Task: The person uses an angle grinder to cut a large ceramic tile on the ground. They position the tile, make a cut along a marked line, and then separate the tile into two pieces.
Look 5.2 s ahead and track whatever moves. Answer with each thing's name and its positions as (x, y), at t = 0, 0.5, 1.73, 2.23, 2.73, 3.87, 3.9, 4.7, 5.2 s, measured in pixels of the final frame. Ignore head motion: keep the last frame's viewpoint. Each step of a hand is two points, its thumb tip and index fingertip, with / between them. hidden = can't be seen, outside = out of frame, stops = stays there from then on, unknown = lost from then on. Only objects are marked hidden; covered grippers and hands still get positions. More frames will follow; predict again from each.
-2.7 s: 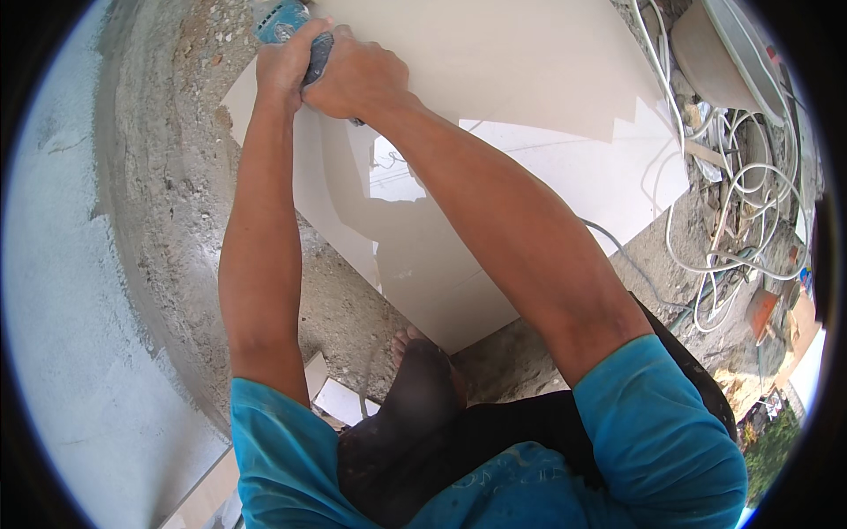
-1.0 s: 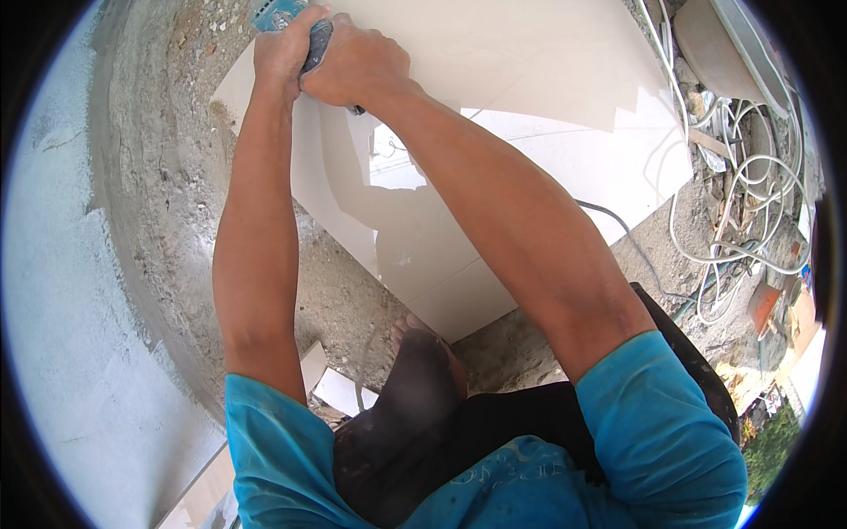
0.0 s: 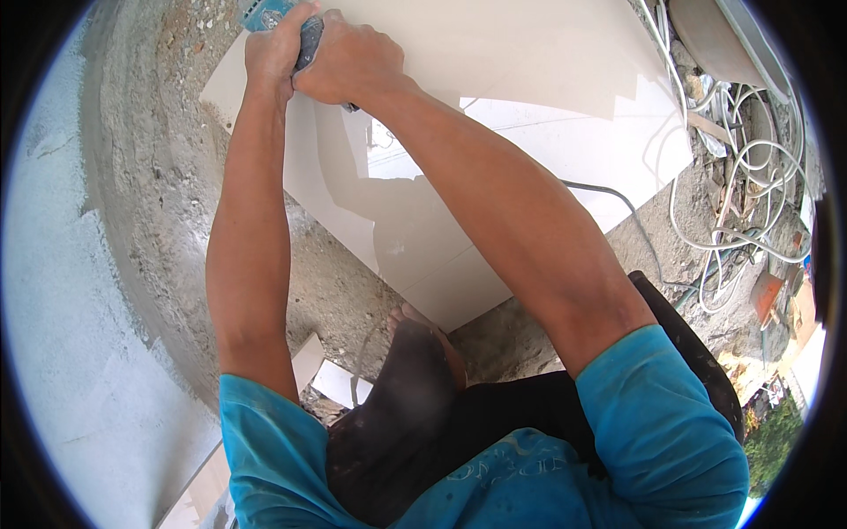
blue corded angle grinder: (279, 15) (281, 17) (291, 25) (296, 32) (301, 39) (314, 50) (315, 51) (323, 59) (328, 66)
left hand: (316, 7)/(303, 19) (318, 9)/(304, 22) (327, 18)/(313, 29) (336, 23)/(319, 34) (342, 29)/(324, 39) (357, 42)/(340, 51) (358, 43)/(340, 51) (366, 51)/(348, 59) (373, 57)/(355, 62)
right hand: (306, 84)/(335, 38) (312, 87)/(340, 40) (328, 98)/(349, 54) (334, 108)/(355, 62) (341, 115)/(362, 67) (356, 127)/(374, 75) (356, 128)/(374, 75) (366, 138)/(384, 84) (372, 141)/(391, 86)

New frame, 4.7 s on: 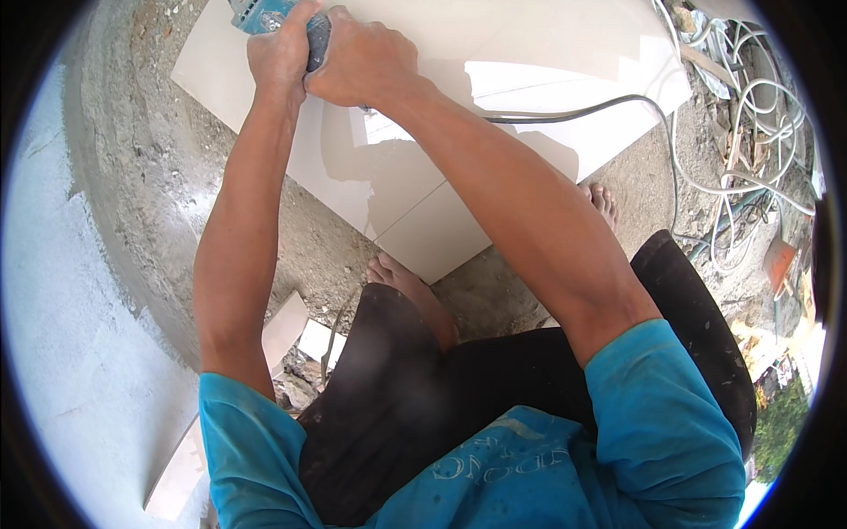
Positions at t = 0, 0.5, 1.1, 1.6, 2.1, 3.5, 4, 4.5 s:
blue corded angle grinder: (275, 17) (281, 22) (286, 24) (288, 26) (293, 28) (313, 44) (319, 48) (325, 53)
left hand: (316, 2)/(305, 14) (323, 6)/(310, 16) (327, 7)/(315, 19) (325, 11)/(325, 20) (339, 16)/(322, 24) (345, 31)/(349, 42) (352, 35)/(356, 45) (360, 38)/(361, 45)
right hand: (322, 83)/(340, 31) (329, 85)/(348, 33) (337, 90)/(352, 37) (337, 93)/(356, 39) (340, 98)/(360, 49) (360, 113)/(380, 56) (365, 116)/(383, 58) (372, 121)/(389, 67)

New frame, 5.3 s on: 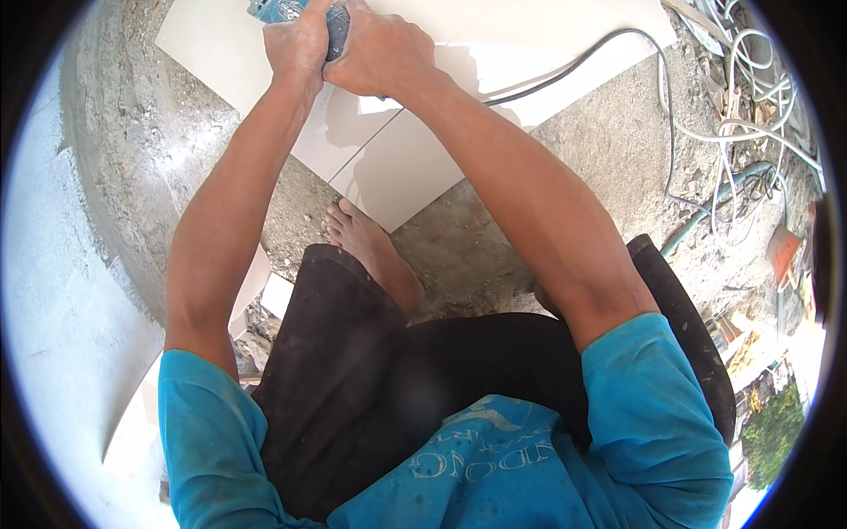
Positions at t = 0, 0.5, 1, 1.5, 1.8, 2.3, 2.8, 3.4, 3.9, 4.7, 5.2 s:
blue corded angle grinder: (291, 11) (298, 15) (306, 19) (313, 27) (318, 28) (324, 33) (332, 36) (344, 45) (356, 54) (371, 65) (379, 71)
left hand: outside (332, 0)/(332, 4) (342, 5)/(339, 9) (347, 10)/(344, 13) (353, 13)/(348, 14) (362, 18)/(358, 19) (370, 23)/(365, 24) (381, 34)/(374, 36) (395, 46)/(387, 51) (407, 52)/(388, 47) (417, 60)/(401, 60)
right hand: (336, 69)/(355, 22) (344, 77)/(362, 24) (354, 82)/(371, 27) (352, 69)/(375, 33) (358, 74)/(381, 38) (371, 97)/(388, 45) (382, 103)/(396, 54) (393, 111)/(407, 63) (396, 114)/(415, 69) (408, 127)/(425, 81) (413, 136)/(430, 89)

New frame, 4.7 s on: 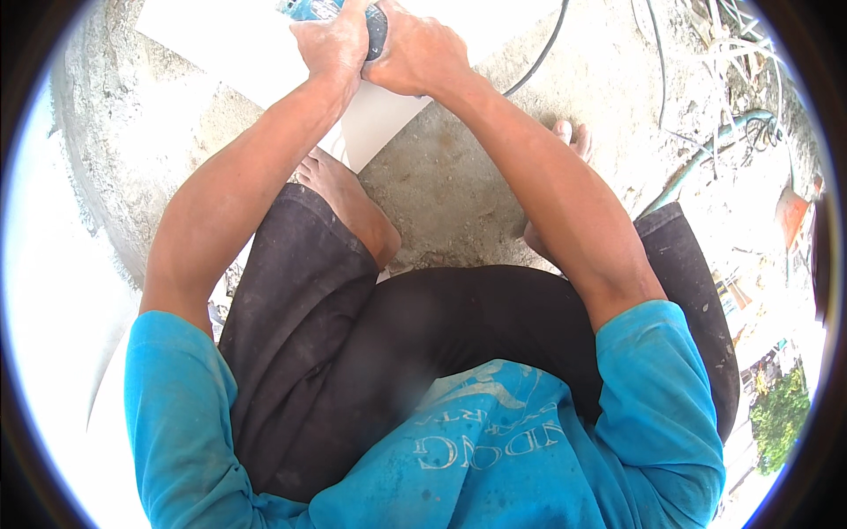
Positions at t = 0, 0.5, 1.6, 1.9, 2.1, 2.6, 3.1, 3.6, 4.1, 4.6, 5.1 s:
blue corded angle grinder: (324, 9) (332, 14) (350, 23) (354, 25) (359, 27) (366, 32) (374, 36) (381, 40) (388, 45) stops
left hand: outside outside/(354, 2) (388, 7)/(367, 9) (392, 10)/(369, 13) (400, 12)/(381, 14) (406, 23)/(395, 32) (411, 29)/(405, 47) (427, 34)/(367, 49) (431, 40)/(370, 58) (432, 44)/(384, 54) (433, 44)/(381, 54)
right hand: (364, 61)/(382, 20) (371, 71)/(388, 28) (380, 80)/(399, 40) (385, 86)/(404, 42) (390, 89)/(408, 43) (402, 93)/(416, 49) (408, 101)/(423, 54) (413, 110)/(435, 44) (418, 115)/(439, 50) (421, 119)/(445, 52) (424, 117)/(443, 68)

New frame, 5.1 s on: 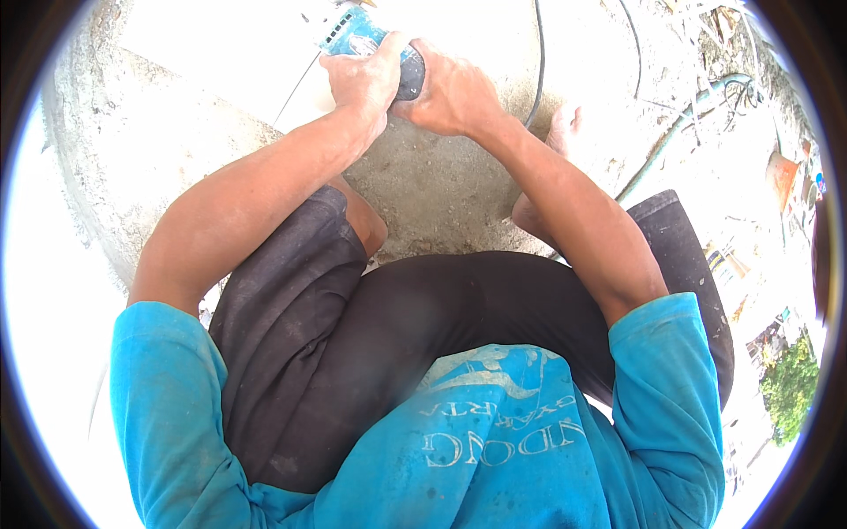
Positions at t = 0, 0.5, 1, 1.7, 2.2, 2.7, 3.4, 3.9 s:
blue corded angle grinder: (364, 44) (364, 45) (249, 39) outside outside stops
left hand: (401, 35)/(355, 51) (401, 35)/(355, 55) (277, 21)/(272, 23) outside outside unknown
right hand: (397, 105)/(413, 57) (394, 109)/(412, 47) (305, 94)/(308, 36) (195, 20)/outside outside stops

